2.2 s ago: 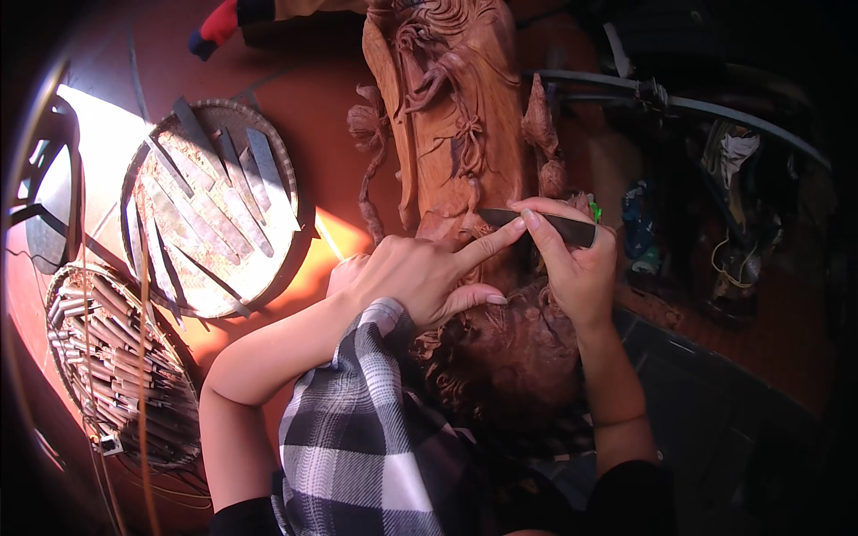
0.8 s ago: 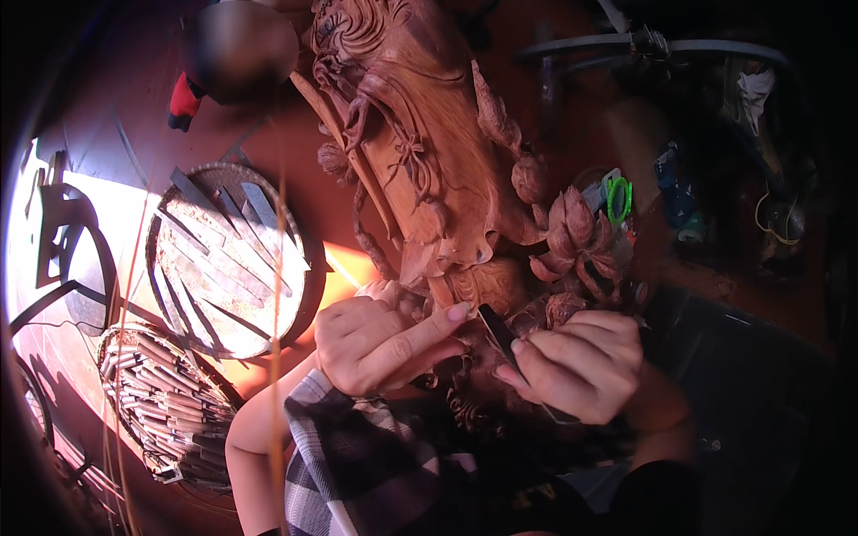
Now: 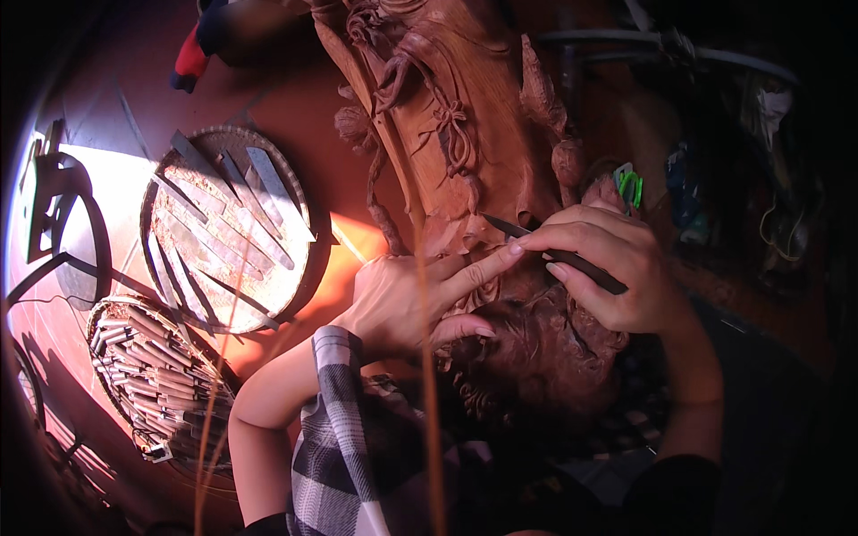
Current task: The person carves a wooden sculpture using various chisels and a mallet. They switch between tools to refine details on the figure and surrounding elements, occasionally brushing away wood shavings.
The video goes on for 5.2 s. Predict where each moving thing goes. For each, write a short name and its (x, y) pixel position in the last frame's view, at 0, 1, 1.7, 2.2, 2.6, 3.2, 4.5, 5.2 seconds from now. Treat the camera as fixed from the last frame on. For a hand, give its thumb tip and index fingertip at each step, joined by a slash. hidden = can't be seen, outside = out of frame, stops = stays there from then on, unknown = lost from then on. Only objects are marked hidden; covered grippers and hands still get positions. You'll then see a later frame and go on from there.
dark flat steel scraper blade: (552, 252) (548, 249) (552, 257) (551, 256) (543, 260) (518, 324) (489, 235) (450, 281)
left hand: (490, 338)/(514, 242) (491, 327)/(510, 233) (495, 323)/(514, 241) (491, 325)/(501, 234) (489, 326)/(507, 235) (453, 334)/(490, 293) (485, 269)/(466, 229) (496, 234)/(479, 200)
right hand: (557, 269)/(533, 246) (556, 245)/(525, 223) (560, 263)/(530, 248) (553, 261)/(527, 248) (552, 259)/(525, 248) (489, 407)/(505, 334) (434, 371)/(447, 360) (402, 373)/(439, 303)

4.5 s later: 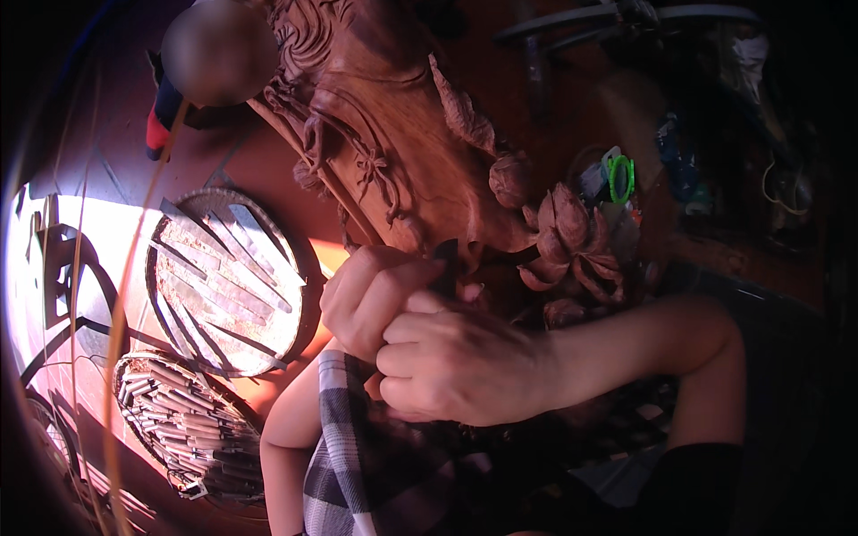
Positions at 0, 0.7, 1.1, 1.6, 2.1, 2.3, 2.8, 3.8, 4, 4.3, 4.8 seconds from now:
dark flat steel scraper blade: (445, 268) (395, 329) (399, 310) (406, 283) (443, 261) (448, 243) (455, 223) (452, 219) (448, 214) (455, 228) (462, 244)
left hand: (447, 302)/(419, 267) (441, 273)/(418, 242) (421, 255)/(395, 221) (394, 312)/(383, 287) (447, 286)/(421, 261) (450, 269)/(431, 240) (451, 252)/(435, 215) (458, 244)/(430, 219) (467, 249)/(434, 223) (469, 248)/(437, 227) (465, 267)/(445, 238)
right hand: (408, 405)/(420, 393) (359, 417)/(382, 354) (296, 422)/(312, 333) (342, 408)/(349, 378) (376, 378)/(390, 365) (386, 368)/(396, 356) (393, 339)/(398, 329) (398, 352)/(403, 340) (401, 356)/(412, 346) (404, 362)/(415, 355) (412, 360)/(419, 350)

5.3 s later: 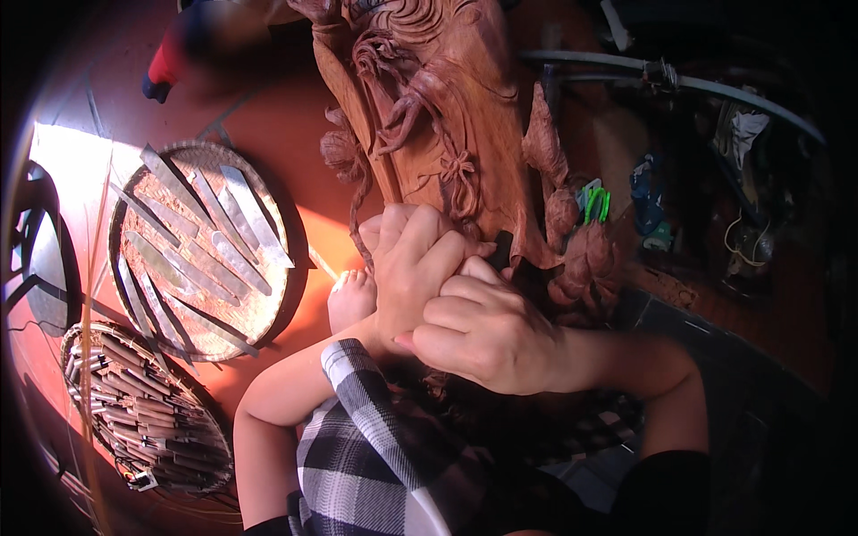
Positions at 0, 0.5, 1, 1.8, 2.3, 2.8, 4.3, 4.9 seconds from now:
dark flat steel scraper blade: (499, 255) (503, 247) (506, 235) (507, 231) (507, 245) (501, 257) stops
left hand: (486, 271)/(475, 245) (488, 266)/(473, 242) (489, 259)/(478, 235) (492, 254)/(479, 233) (487, 269)/(480, 244) (491, 276)/(478, 255) stops
right hand: (431, 347)/(435, 342) (437, 344)/(442, 337) (439, 339)/(440, 330) (433, 328)/(439, 322) (435, 339)/(434, 330) (430, 351)/(428, 341) (425, 335)/(435, 332) (436, 342)/(443, 336)

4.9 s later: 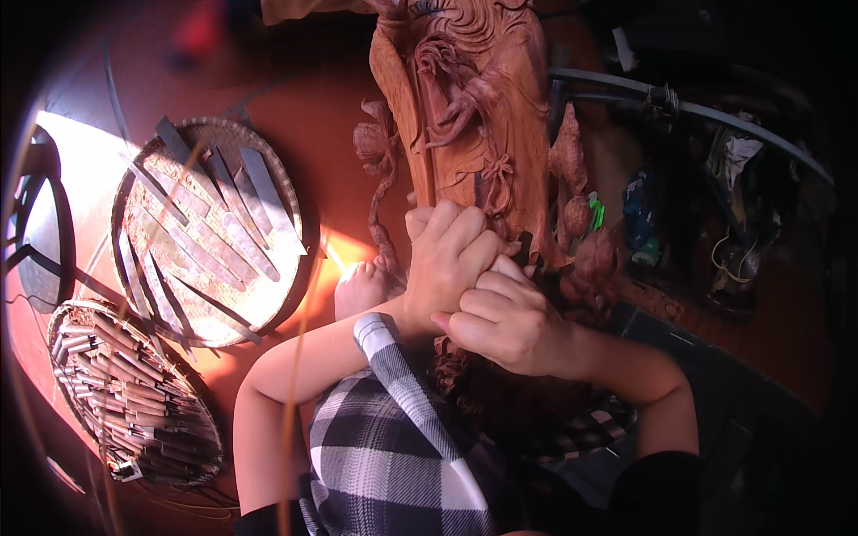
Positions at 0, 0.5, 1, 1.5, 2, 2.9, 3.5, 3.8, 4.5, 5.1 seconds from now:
dark flat steel scraper blade: (523, 251) (512, 265) (520, 259) (516, 264) (519, 255) (518, 260) (518, 260) (496, 258) (521, 230) (518, 218)
left hand: (511, 272)/(499, 254) (500, 285)/(493, 266) (520, 271)/(501, 260) (503, 274)/(496, 259) (501, 278)/(504, 247) (512, 277)/(502, 256) (503, 271)/(494, 259) (494, 278)/(489, 252) (495, 272)/(484, 235) (497, 238)/(488, 214)
right hand: (458, 331)/(464, 326) (430, 354)/(458, 348) (445, 354)/(480, 346) (431, 340)/(461, 338) (438, 349)/(443, 330) (437, 342)/(444, 332) (434, 334)/(457, 331) (428, 347)/(435, 330) (437, 335)/(457, 327) (442, 333)/(461, 318)

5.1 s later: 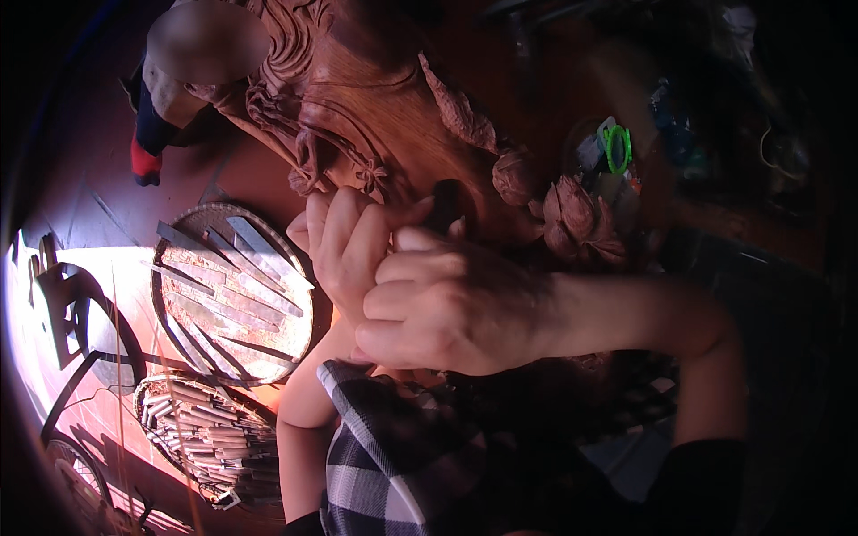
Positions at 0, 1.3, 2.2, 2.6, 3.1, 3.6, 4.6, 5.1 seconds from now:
dark flat steel scraper blade: (444, 212) (453, 259) (453, 286) (451, 270) (456, 301) (446, 293) (467, 266) (466, 233)
left hand: (435, 240)/(413, 219) (456, 273)/(429, 253) (443, 294)/(431, 281) (444, 299)/(432, 270) (447, 338)/(427, 304) (444, 321)/(432, 283) (462, 284)/(453, 254) (462, 247)/(444, 246)
right hand: (379, 363)/(397, 344) (405, 394)/(426, 380) (418, 420)/(426, 407) (429, 398)/(442, 388) (426, 427)/(435, 415) (399, 416)/(412, 401) (426, 380)/(425, 362) (426, 348)/(436, 340)

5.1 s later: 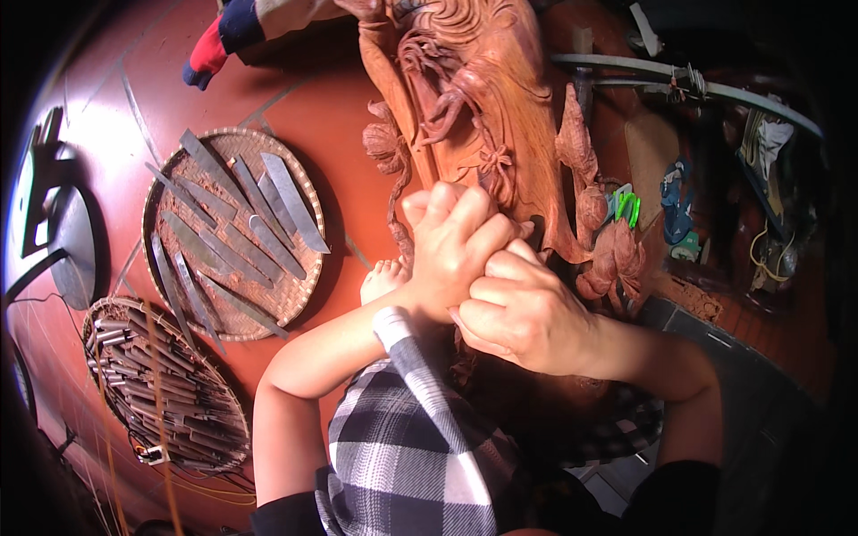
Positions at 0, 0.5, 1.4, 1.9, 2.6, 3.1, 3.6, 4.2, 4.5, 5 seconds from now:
dark flat steel scraper blade: (534, 236) (528, 257) (543, 259) (527, 256) (530, 254) (534, 247) (537, 237) (536, 245) (529, 247) (520, 268)
left hand: (521, 248)/(507, 241) (515, 285)/(519, 250) (519, 280)/(526, 251) (503, 296)/(513, 254) (516, 286)/(518, 257) (516, 287)/(522, 254) (511, 291)/(518, 239) (513, 294)/(523, 245) (507, 297)/(516, 249) (498, 305)/(507, 269)
right hand: (465, 332)/(480, 325) (460, 352)/(473, 349) (455, 318)/(456, 305) (441, 329)/(448, 325) (446, 325)/(460, 322) (449, 322)/(456, 315) (444, 313)/(457, 307) (443, 318)/(452, 307) (438, 322)/(441, 306) (438, 364)/(440, 353)

